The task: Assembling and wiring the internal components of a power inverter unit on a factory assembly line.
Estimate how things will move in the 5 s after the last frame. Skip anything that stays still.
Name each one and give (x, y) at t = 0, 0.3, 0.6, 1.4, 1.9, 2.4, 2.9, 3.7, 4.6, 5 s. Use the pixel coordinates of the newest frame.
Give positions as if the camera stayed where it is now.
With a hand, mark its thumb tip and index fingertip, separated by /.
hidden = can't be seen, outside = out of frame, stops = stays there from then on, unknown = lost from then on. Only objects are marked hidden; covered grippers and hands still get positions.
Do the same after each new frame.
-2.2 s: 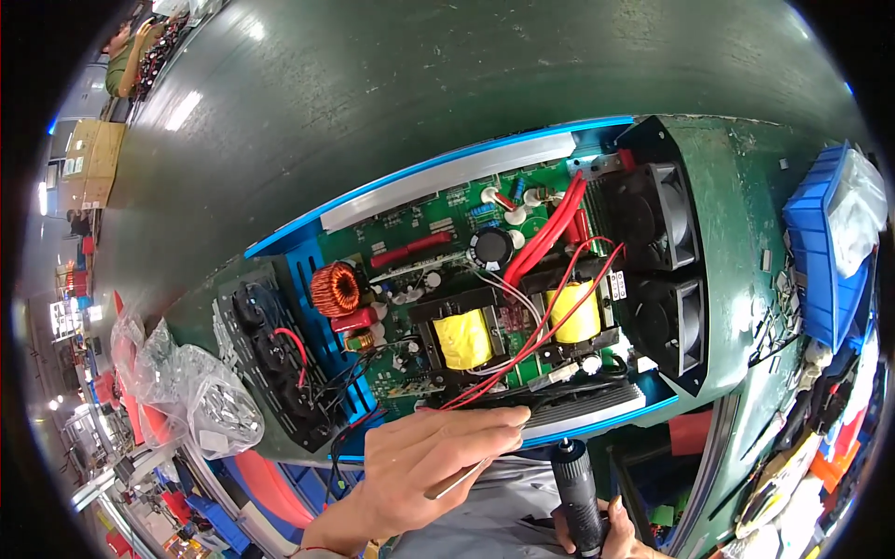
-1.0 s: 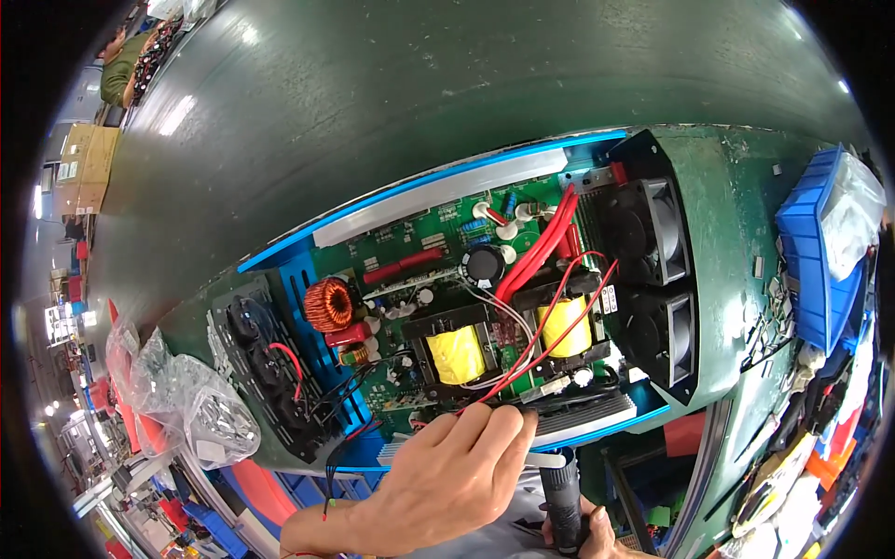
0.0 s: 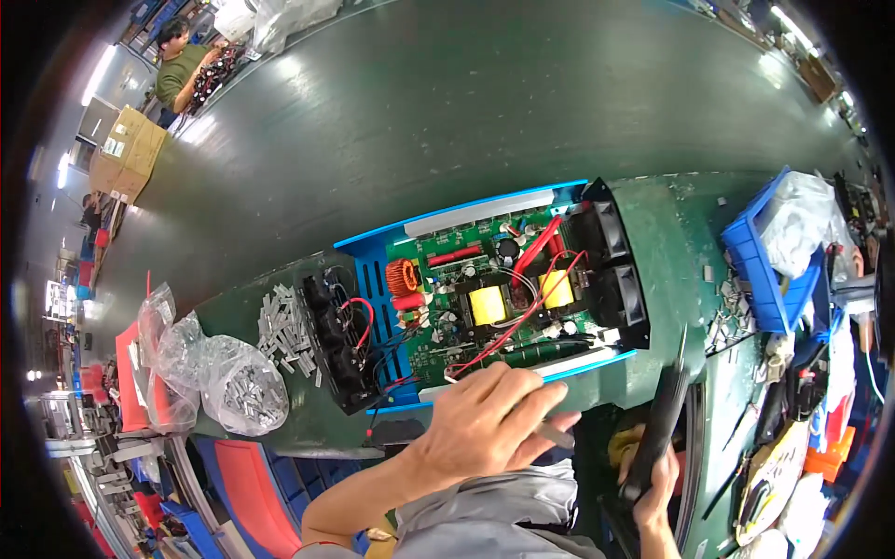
black electric screwdriver: (659, 426) (680, 303) (673, 309) stops
metal tweezers: (550, 433) (535, 424) (597, 485) (521, 221) (520, 213) (519, 216) (525, 217) (518, 218) (535, 220) (599, 269)
left hand: (562, 415)/(559, 388) (545, 405)/(548, 370) (605, 475)/(653, 432) (474, 233)/(474, 226) (470, 234)/(477, 222) (470, 234)/(478, 220) (474, 231)/(478, 221) (472, 229)/(477, 221) (480, 216)/(471, 214) (503, 261)/(510, 234)
right hand: (665, 456)/(634, 435) (692, 339)/(705, 327) (597, 429)/(567, 433) (546, 230)/(551, 225) (547, 220)/(533, 209) (551, 223)/(532, 211) (545, 225)/(540, 213) (549, 226)/(536, 213) (563, 230)/(553, 218) (612, 279)/(605, 261)

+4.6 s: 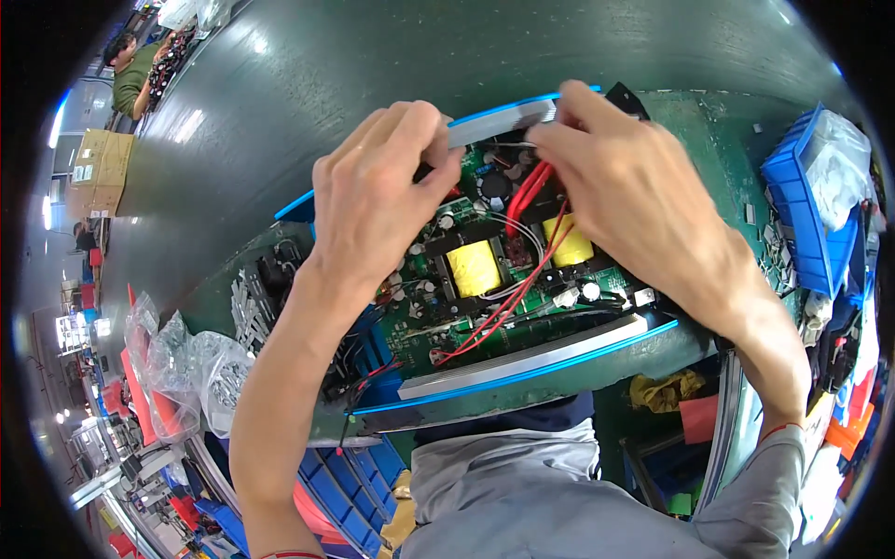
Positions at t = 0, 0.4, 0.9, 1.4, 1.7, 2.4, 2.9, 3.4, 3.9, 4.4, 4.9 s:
black electric screwdriver: (714, 261) (714, 261) (714, 261) (714, 261) (714, 261) (714, 261) (714, 261) (714, 261) (700, 245) (602, 411) (585, 416)
metal tweezers: (523, 144) (623, 210) (269, 414) (297, 439) (282, 438) (372, 456) (520, 387) (497, 384) (489, 357) (524, 341) (523, 341)
small metal clamp plate: hidden hidden hidden hidden hidden hidden (628, 366) (589, 398) hidden hidden hidden
left hand: (446, 147)/(429, 145) (482, 204)/(487, 166) (309, 450)/(283, 442) (312, 446)/(308, 434) (294, 445)/(304, 444) (401, 469)/(394, 460) (531, 412)/(519, 373) (520, 406)/(504, 363) (505, 354)/(493, 345) (539, 337)/(537, 331) (549, 335)/(542, 333)
right hand: (564, 155)/(548, 139) (642, 225)/(631, 200) (264, 427)/(281, 385) (270, 335)/(260, 332) (255, 331)/(249, 330) (574, 354)/(562, 312) (634, 371)/(660, 321) (607, 384)/(633, 330) (701, 308)/(733, 269) (571, 465)/(590, 437) (620, 454)/(584, 421)

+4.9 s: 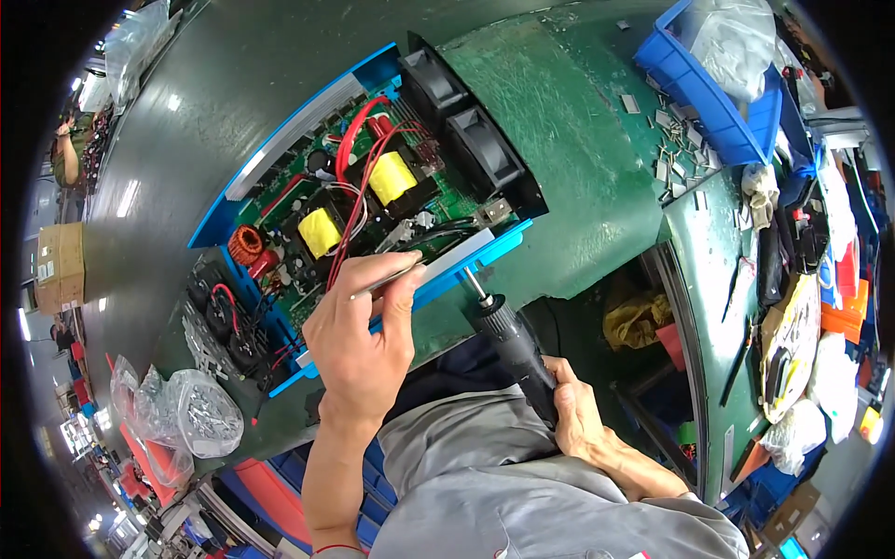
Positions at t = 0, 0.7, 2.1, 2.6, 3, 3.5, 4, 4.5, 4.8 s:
black electric screwdriver: (517, 356) (535, 387) (548, 412) (549, 414) (534, 411) (585, 396) hidden hidden hidden
metal tweezers: (383, 282) (395, 316) (391, 370) (465, 346) (466, 348) hidden hidden hidden hidden
left hand: (412, 271)/(399, 270) (412, 299)/(406, 288) (423, 345)/(412, 303) (430, 364)/(436, 296) (429, 362)/(440, 294) (365, 402)/(341, 354) (236, 441)/(222, 437) (293, 440)/(250, 443) (300, 441)/(259, 446)
right hand: (565, 388)/(529, 365) (580, 384)/(525, 409) (596, 406)/(535, 425) (595, 409)/(538, 425) (572, 409)/(529, 437) (611, 418)/(568, 414) (666, 233)/(698, 172) (658, 281)/(707, 220) (651, 294)/(706, 238)

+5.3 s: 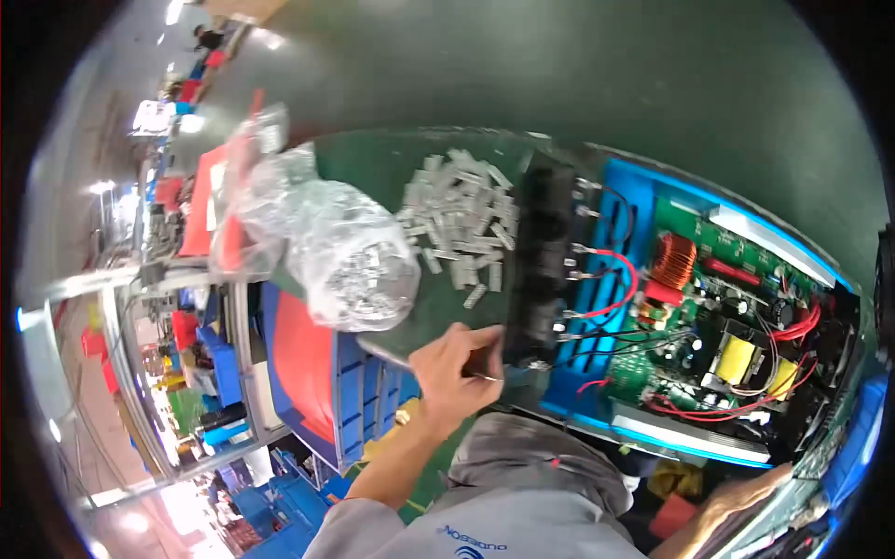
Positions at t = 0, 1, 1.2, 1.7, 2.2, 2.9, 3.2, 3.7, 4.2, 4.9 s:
black electric screwdriver: hidden (819, 410) (819, 410) (819, 410) (819, 410) (819, 410) (819, 410) (826, 397) (656, 478) (619, 462)
metal tweezers: (481, 375) hidden hidden hidden (584, 488) (634, 440) (637, 432) (619, 409) (649, 408) (646, 405)
small metal clamp plate: hidden hidden hidden hidden (635, 470) (668, 477) (666, 472) hidden hidden hidden
left hand: (486, 355)/(484, 331) (374, 241)/(362, 229) (353, 259)/(342, 245) (503, 468)/(503, 447) (580, 473)/(595, 463) (636, 463)/(650, 433) (639, 455)/(647, 426) (643, 411)/(646, 404) (659, 410)/(664, 408) (663, 409)/(660, 405)
right hand: (756, 472)/(781, 468) (715, 476)/(752, 480) (683, 481)/(716, 478) (535, 486)/(550, 467) (646, 469)/(656, 452) (671, 470)/(678, 459) (668, 470)/(679, 459) (797, 419)/(829, 416) (605, 508)/(633, 488) (614, 499)/(619, 467)

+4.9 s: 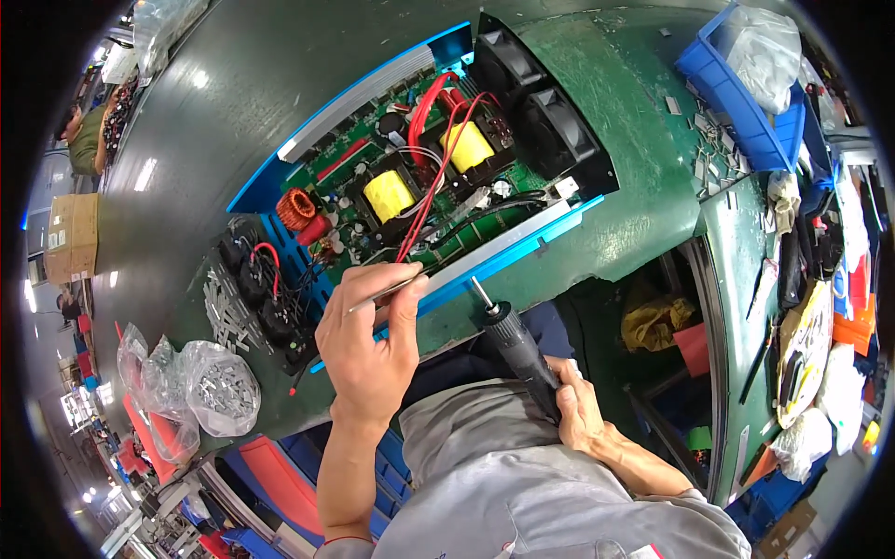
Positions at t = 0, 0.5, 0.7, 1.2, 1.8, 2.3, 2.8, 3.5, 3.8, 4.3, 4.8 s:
black electric screwdriver: (522, 356) (538, 380) (562, 387) (569, 398) (559, 395) (560, 396) (565, 397) (553, 394) (556, 401) (560, 404) (608, 348)
metal tweezers: (385, 293) (389, 306) (403, 317) (402, 358) (403, 364) (407, 343) (412, 343) (467, 310) (471, 315) (480, 322) hidden
left hand: (414, 282)/(399, 282) (414, 291)/(406, 278) (420, 299)/(414, 285) (438, 324)/(421, 294) (439, 322)/(422, 296) (433, 317)/(419, 278) (437, 315)/(424, 281) (447, 334)/(437, 275) (439, 326)/(440, 282) (450, 337)/(450, 287) (488, 314)/(470, 284)
right hand: (554, 388)/(536, 359) (574, 379)/(522, 395) (588, 373)/(529, 424) (617, 375)/(543, 432) (608, 392)/(547, 412) (603, 396)/(551, 421) (612, 390)/(553, 408) (584, 413)/(542, 408) (600, 396)/(542, 414) (590, 401)/(546, 431) (639, 355)/(601, 373)

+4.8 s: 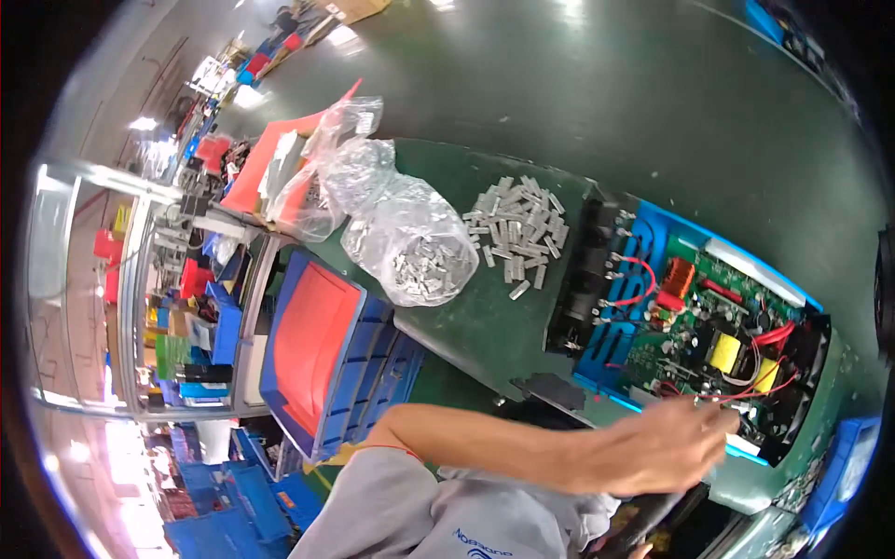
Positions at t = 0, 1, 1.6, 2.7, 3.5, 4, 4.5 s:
black electric screwdriver: (640, 524) hidden (810, 428) (810, 428) (810, 428) (691, 512) (613, 480)
metal tweezers: hidden hidden hidden (666, 411) (643, 376) (640, 388) (642, 385)
small metal clamp plate: hidden hidden (607, 463) (687, 456) hidden hidden hidden
left hand: (679, 463)/(692, 440) (459, 261)/(457, 249) (582, 453)/(593, 440) (666, 424)/(675, 403) (654, 390)/(659, 382) (643, 389)/(648, 390) (648, 394)/(656, 389)
right hand: (649, 546)/(616, 532) (771, 479)/(794, 464) (602, 481)/(620, 479) (684, 459)/(690, 442) (788, 461)/(807, 444) (633, 531)/(669, 510) (595, 511)/(606, 486)

